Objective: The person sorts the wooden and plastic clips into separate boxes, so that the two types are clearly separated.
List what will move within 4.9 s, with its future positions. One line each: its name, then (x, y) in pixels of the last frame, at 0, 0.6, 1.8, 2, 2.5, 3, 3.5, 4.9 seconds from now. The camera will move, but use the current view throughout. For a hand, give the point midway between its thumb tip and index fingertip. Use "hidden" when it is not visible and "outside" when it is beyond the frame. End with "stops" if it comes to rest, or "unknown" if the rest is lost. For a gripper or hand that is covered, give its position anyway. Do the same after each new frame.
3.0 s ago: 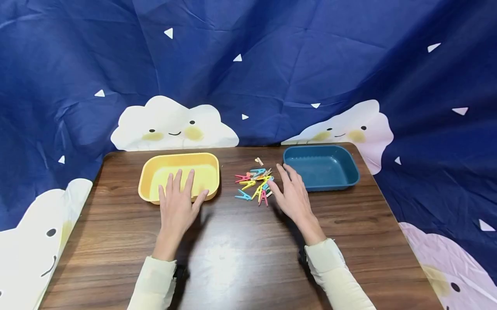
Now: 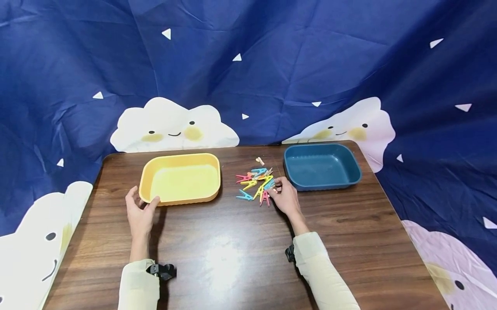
wooden clip with dark decoration: hidden (272, 186) (271, 187) (270, 186) (266, 182) (255, 179) (245, 178) (216, 184)
right hand: (277, 185) (277, 187) (276, 188) (276, 188) (271, 183) (261, 180) (251, 180) (223, 186)

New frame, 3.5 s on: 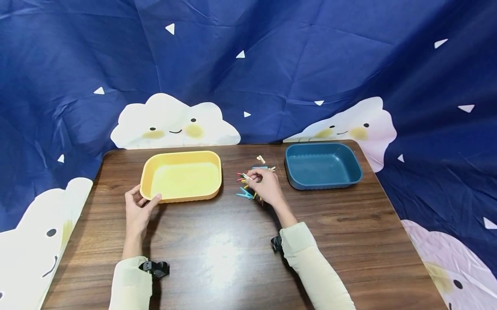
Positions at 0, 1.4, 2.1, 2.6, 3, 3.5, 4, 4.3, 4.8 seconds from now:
wooden clip with dark decoration: (246, 177) (217, 182) (212, 186) (208, 183) stops
right hand: (252, 178) (224, 184) (220, 184) (224, 184) (229, 181) (238, 177) (249, 172) (260, 165) (263, 162)

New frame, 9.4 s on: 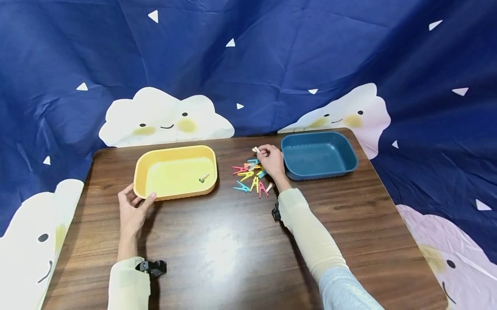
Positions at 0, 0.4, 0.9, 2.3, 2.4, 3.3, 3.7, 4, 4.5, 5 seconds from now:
wooden clip with cream decoration: (256, 150) (254, 150) (248, 151) (217, 165) (215, 166) (212, 170) (203, 182) stops
right hand: (264, 151) (261, 151) (256, 153) (224, 166) (222, 167) (217, 171) (218, 171) (219, 171) (230, 169) (245, 165)

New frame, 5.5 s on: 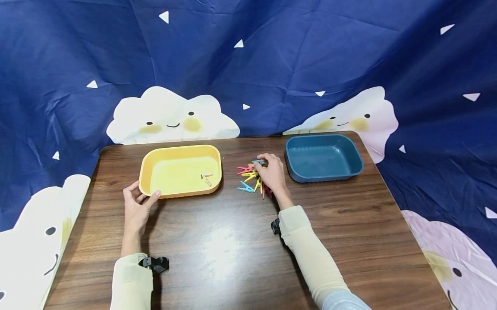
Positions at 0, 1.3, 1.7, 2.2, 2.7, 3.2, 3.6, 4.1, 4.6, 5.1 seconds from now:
small wooden clip: hidden (269, 164) (266, 164) (264, 164) (260, 163) (251, 165) (246, 165) (237, 166) (231, 167) (224, 167)
right hand: (262, 160) (272, 164) (270, 163) (268, 162) (265, 162) (256, 164) (250, 165) (241, 166) (235, 166) (229, 167)

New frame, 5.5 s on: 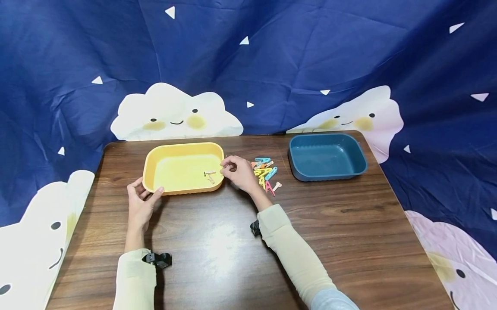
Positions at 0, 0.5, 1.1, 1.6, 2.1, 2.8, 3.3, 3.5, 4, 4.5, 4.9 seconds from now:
small wooden clip: (222, 168) (218, 170) (215, 176) stops
wooden clip with orange decoration: (256, 164) (256, 164) (256, 164) (256, 164) (256, 164) (256, 164) (256, 164) (256, 164) (256, 164) (255, 164) (258, 152)
right hand: (227, 168) (223, 170) (224, 172) (236, 168) (252, 160) (267, 157) (274, 158) (275, 159) (274, 160) stops

